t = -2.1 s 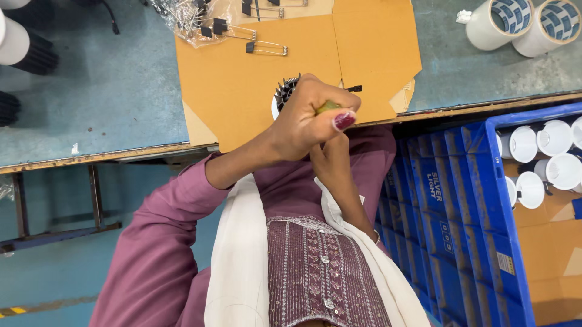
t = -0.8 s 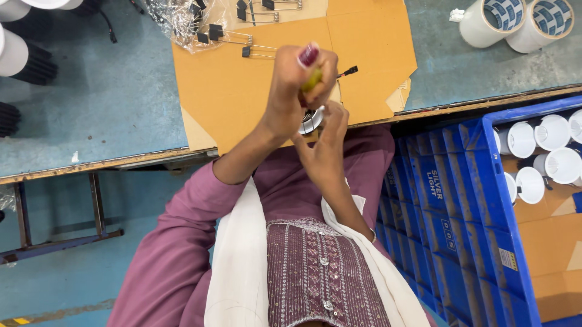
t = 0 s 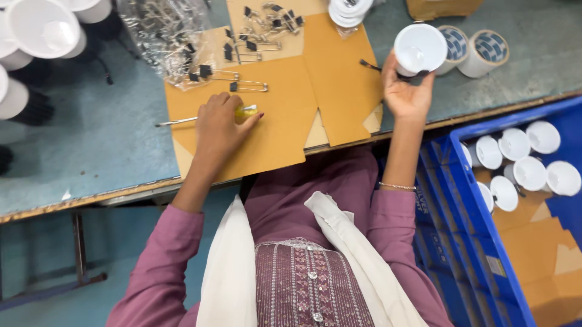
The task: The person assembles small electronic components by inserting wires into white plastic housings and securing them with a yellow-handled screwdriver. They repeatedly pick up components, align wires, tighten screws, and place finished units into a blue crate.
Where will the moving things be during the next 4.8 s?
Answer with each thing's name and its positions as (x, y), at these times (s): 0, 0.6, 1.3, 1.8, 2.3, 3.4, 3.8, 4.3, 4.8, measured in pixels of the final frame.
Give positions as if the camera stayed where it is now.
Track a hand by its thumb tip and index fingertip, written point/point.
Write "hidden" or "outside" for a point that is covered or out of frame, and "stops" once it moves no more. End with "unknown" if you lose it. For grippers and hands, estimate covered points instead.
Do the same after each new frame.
yellow-handled screwdriver: (216, 115) (196, 123) stops
white light housing with black finned base: (4, 159) (4, 159) outside (154, 128) (270, 123) (268, 123) (268, 123) (268, 123) (279, 115)
wire spring clip with black tip: (248, 87) (248, 87) (248, 87) (289, 89) (326, 148) (308, 159) (310, 170) (312, 177) (319, 175)
left hand: (259, 116)/(240, 109) (161, 89)/(104, 79) outside (164, 157)/(125, 118) (280, 127)/(275, 94) (306, 156)/(303, 149) (300, 164)/(302, 158) (309, 169)/(302, 157) (296, 124)/(285, 83)
right hand: (436, 64)/(399, 54) (351, 90)/(346, 96) (253, 100)/(252, 83) (294, 97)/(292, 87) (330, 133)/(332, 131) (311, 164)/(307, 156) (310, 166)/(307, 165) (313, 183)/(302, 179) (319, 182)/(306, 173)

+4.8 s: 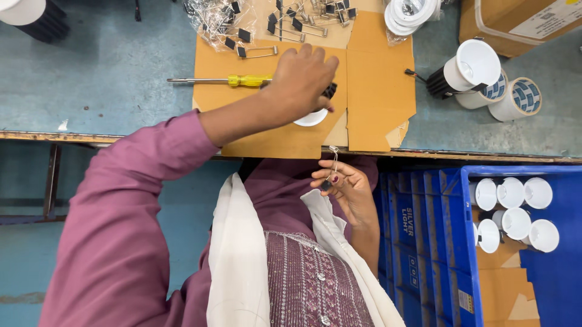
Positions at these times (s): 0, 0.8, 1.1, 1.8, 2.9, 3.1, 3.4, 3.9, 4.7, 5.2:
white light housing with black finned base: (314, 98) (313, 106) (314, 114) (315, 114) (320, 118) (318, 120) (317, 126) (322, 125) (332, 132) (309, 122)
wire spring clip with black tip: (331, 169) (327, 147) (314, 135) (313, 136) (330, 118) (330, 118) (335, 122) (339, 122) (346, 140) (320, 139)
left hand: (326, 112)/(330, 67) (305, 119)/(313, 91) (306, 120)/(314, 103) (313, 116)/(314, 106) (319, 121)/(326, 107) (318, 121)/(326, 109) (317, 124)/(326, 116) (321, 125)/(331, 116) (337, 144)/(341, 102) (285, 94)/(279, 42)
right hand: (335, 174)/(322, 164) (331, 152)/(317, 150) (320, 139)/(308, 140) (316, 139)/(306, 141) (329, 132)/(327, 100) (330, 130)/(327, 101) (334, 132)/(331, 113) (340, 129)/(339, 112) (344, 146)/(353, 141) (313, 142)/(321, 149)

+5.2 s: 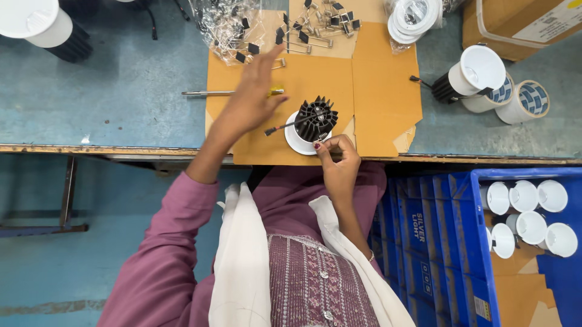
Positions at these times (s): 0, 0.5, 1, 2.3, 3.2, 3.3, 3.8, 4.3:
yellow-handled screwdriver: (235, 93) (234, 58) (329, 71) (356, 85) (362, 75) stops
left hand: (288, 98)/(281, 48) (229, 14)/(239, 24) (323, 25)/(326, 76) (384, 70)/(344, 102) (378, 38)/(349, 82) (378, 36)/(350, 82) (374, 39)/(348, 81) (371, 37)/(348, 80)
right hand: (317, 144)/(324, 150) (314, 141)/(321, 148) (310, 141)/(318, 145) (316, 138)/(317, 143) (321, 132)/(323, 144) (315, 135)/(324, 144) (312, 135)/(324, 142) (311, 136)/(328, 129)

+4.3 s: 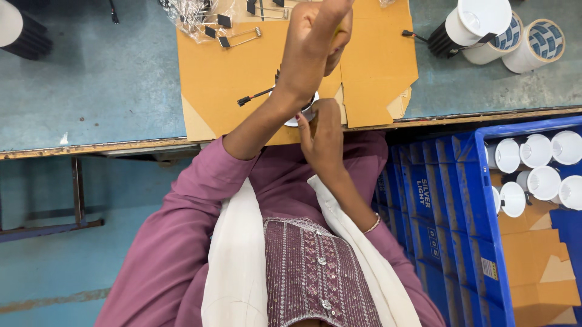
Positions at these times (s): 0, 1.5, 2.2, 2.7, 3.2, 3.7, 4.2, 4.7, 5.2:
yellow-handled screwdriver: (333, 41) (177, 55) stops
white light housing with black finned base: (294, 98) (305, 70) (305, 70) (305, 70) (316, 71) (316, 73) (313, 85) (314, 88) (318, 90)
wire spring clip with black tip: (239, 38) (408, 107) (322, 123) (315, 133) (332, 125) (332, 126) (318, 107) (312, 111) (324, 108)
left hand: outside/(324, 49) (273, 45)/(277, 39) (313, 117)/(310, 113) (321, 102)/(308, 81) (338, 94)/(342, 18) (307, 87)/(331, 60) (301, 102)/(307, 75) (309, 91)/(309, 78) (310, 96)/(313, 84)
right hand: (298, 115)/(315, 106) (403, 109)/(406, 87) (332, 125)/(329, 123) (322, 134)/(308, 127) (339, 135)/(321, 130) (339, 134)/(320, 130) (321, 116)/(310, 118) (314, 116)/(303, 120) (327, 117)/(322, 116)

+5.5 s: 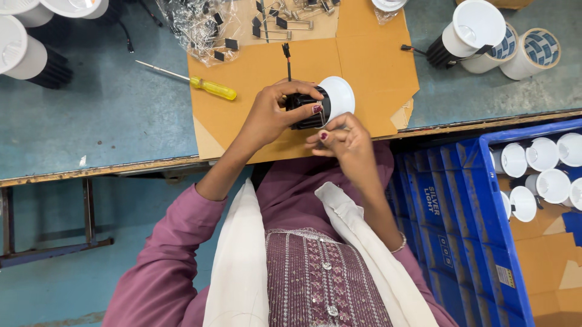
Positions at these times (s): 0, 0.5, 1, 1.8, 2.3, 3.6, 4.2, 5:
yellow-handled screwdriver: (188, 81) (188, 81) (188, 81) (188, 81) (188, 81) (206, 59) (301, 70) (319, 81)
white light housing with black finned base: (321, 104) (319, 103) (320, 105) (332, 109) (322, 106) (307, 112) stops
wire spring clip with black tip: (323, 124) (321, 123) (324, 109) (337, 111) (333, 107) (316, 129) (314, 126) (313, 124)
left hand: (314, 109)/(317, 97) (313, 111)/(314, 100) (313, 113)/(317, 98) (327, 118)/(331, 105) (330, 117)/(326, 72) (220, 64)/(215, 47) (244, 30)/(300, 71) (302, 36)/(300, 94)
right hand: (324, 130)/(327, 130) (322, 129)/(333, 125) (330, 122)/(324, 93) (345, 111)/(331, 94) (337, 117)/(336, 95) (311, 131)/(321, 137) (309, 129)/(318, 135) (308, 128)/(317, 135)

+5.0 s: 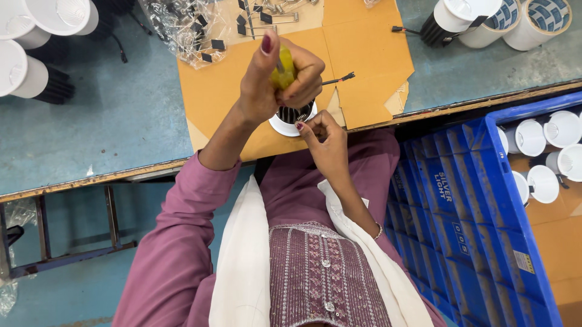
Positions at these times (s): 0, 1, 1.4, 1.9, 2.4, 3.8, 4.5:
yellow-handled screwdriver: (286, 77) (335, 61) (335, 55) (335, 55) (319, 44) (267, 114) (378, 59)
white light housing with black finned base: (294, 109) (291, 108) (291, 109) (290, 111) (298, 108) (497, 57) (497, 57)
left hand: (258, 33)/(275, 92) (365, 63)/(323, 74) (354, 50)/(315, 60) (351, 43)/(311, 54) (325, 28)/(302, 60) (304, 115)/(301, 93) (86, 23)/(65, 25)
right hand: (298, 123)/(309, 130) (300, 122)/(307, 130) (311, 115)/(309, 128) (301, 121)/(305, 129) (276, 126)/(315, 90) (353, 97)/(347, 87) (392, 83)/(389, 70)

